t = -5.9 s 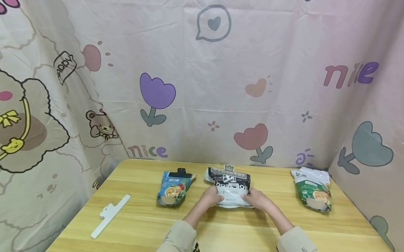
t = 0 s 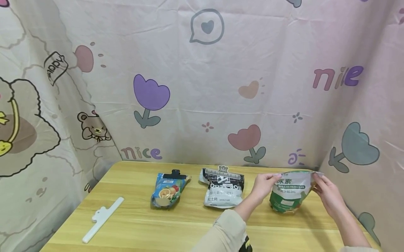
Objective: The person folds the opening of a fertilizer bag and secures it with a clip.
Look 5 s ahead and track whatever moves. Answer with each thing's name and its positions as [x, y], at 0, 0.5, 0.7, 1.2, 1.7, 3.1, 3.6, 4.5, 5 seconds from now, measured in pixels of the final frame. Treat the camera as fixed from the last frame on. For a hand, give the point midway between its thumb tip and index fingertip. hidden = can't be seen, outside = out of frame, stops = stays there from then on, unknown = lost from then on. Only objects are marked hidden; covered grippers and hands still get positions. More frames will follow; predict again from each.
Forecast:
left hand: [280, 177] [279, 176] [278, 176] [282, 173] [284, 182] [285, 185] [284, 183] [283, 184] [287, 184]

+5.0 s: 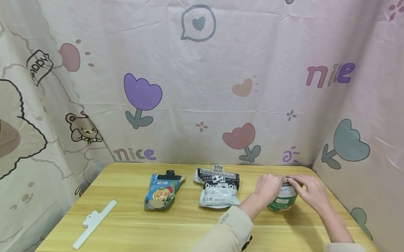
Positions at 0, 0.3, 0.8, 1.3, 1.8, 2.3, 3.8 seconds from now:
left hand: [281, 183] [277, 183] [278, 181] [274, 180] [273, 180] [273, 178] [267, 180]
right hand: [288, 180] [289, 179] [292, 180] [294, 178] [297, 177] [295, 177] [300, 180]

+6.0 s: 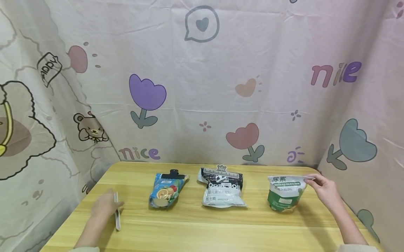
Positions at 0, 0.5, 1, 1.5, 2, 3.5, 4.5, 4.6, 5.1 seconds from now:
long white clip with piano-key pattern: [117, 211] [130, 213] [129, 213] [131, 213] [131, 211] [210, 175] [258, 156] [263, 157] [277, 162]
left hand: [110, 202] [123, 202] [124, 205] [121, 212] [119, 210] [198, 175] [250, 160] [255, 160] [267, 162]

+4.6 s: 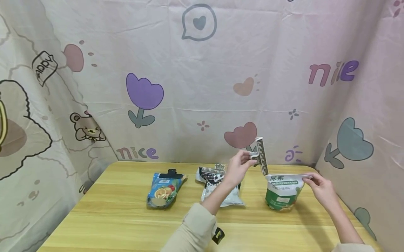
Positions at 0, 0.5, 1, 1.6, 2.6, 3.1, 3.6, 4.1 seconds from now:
long white clip with piano-key pattern: [261, 156] [275, 161] [283, 164] [295, 169] [286, 174] stops
left hand: [252, 159] [264, 161] [274, 163] [290, 168] [289, 174] [291, 178] [286, 177] [266, 188]

